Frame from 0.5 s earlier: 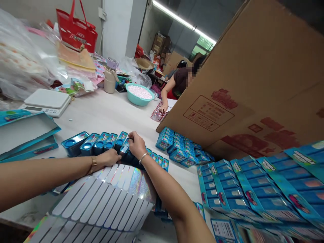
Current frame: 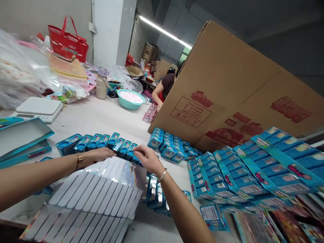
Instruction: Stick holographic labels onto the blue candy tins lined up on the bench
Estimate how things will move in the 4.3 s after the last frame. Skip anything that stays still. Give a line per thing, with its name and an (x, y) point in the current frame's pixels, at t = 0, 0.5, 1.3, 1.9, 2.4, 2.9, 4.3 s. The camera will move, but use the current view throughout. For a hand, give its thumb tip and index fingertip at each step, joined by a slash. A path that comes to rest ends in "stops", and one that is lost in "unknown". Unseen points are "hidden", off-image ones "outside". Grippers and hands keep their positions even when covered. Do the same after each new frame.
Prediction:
holographic label sheet: (91, 202) (99, 217) (93, 217) (84, 213) (101, 188) (101, 190) (100, 201)
holographic label strip: hidden (118, 190) (119, 195) (126, 158) (125, 149) (123, 151) (124, 148)
right hand: (134, 153)/(132, 153) (124, 181)/(123, 172) (129, 184)/(125, 181) (127, 150)/(129, 153) (128, 142)/(128, 144) (126, 145)/(126, 146) (135, 173)/(134, 164)

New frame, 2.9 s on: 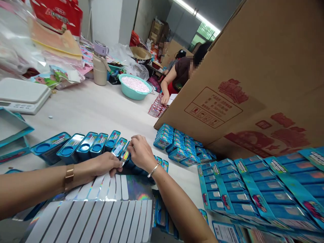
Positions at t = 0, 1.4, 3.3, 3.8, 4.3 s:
holographic label sheet: (94, 216) outside outside outside outside
left hand: (126, 165)/(116, 170) (137, 178)/(131, 176) outside outside (120, 231)/(123, 222)
right hand: (129, 147)/(129, 149) (140, 198)/(139, 183) (113, 211)/(109, 192) outside outside

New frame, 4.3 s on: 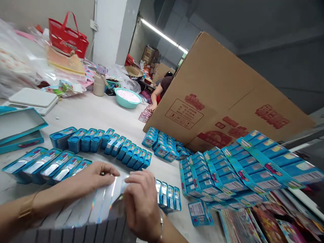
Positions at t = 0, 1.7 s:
holographic label strip: (116, 191) (125, 148)
right hand: (131, 190)/(125, 192) (128, 143)/(128, 141)

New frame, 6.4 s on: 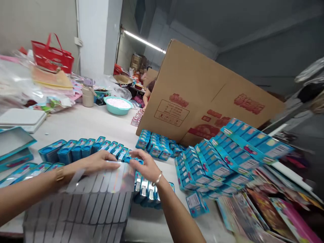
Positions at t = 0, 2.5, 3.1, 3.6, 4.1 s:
holographic label sheet: (81, 202) (113, 196) (114, 194) (114, 197) (108, 202)
left hand: (122, 165)/(114, 173) (134, 159)/(130, 172) (133, 165)/(129, 171) (130, 168)/(126, 173) (131, 167)/(123, 172)
right hand: (129, 161)/(128, 154) (133, 152)/(133, 154) (130, 155)/(131, 156) stops

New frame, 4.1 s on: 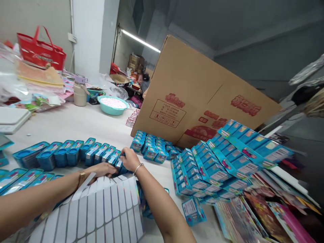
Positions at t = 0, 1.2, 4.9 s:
holographic label sheet: (91, 213) outside (39, 237)
holographic label strip: (119, 163) (112, 175) hidden
left hand: (121, 172)/(112, 177) (110, 234)/(117, 235) (84, 136)/(88, 145)
right hand: (121, 157)/(120, 155) (122, 241)/(109, 236) outside/(83, 242)

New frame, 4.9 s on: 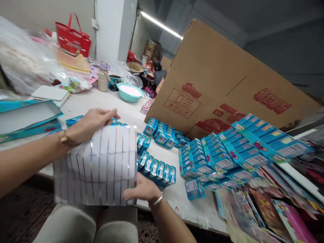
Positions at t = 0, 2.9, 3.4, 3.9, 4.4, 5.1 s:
holographic label sheet: (96, 165) (220, 214) (113, 205) (87, 233) (98, 220) (100, 220)
left hand: (119, 110)/(118, 119) (182, 212)/(180, 191) (110, 184)/(111, 174) (79, 191)/(78, 181) (90, 180)/(90, 172) (93, 177)/(92, 171)
right hand: (124, 195)/(117, 179) outside (161, 206)/(163, 182) (140, 180)/(137, 185) (145, 176)/(144, 182) (145, 178)/(145, 183)

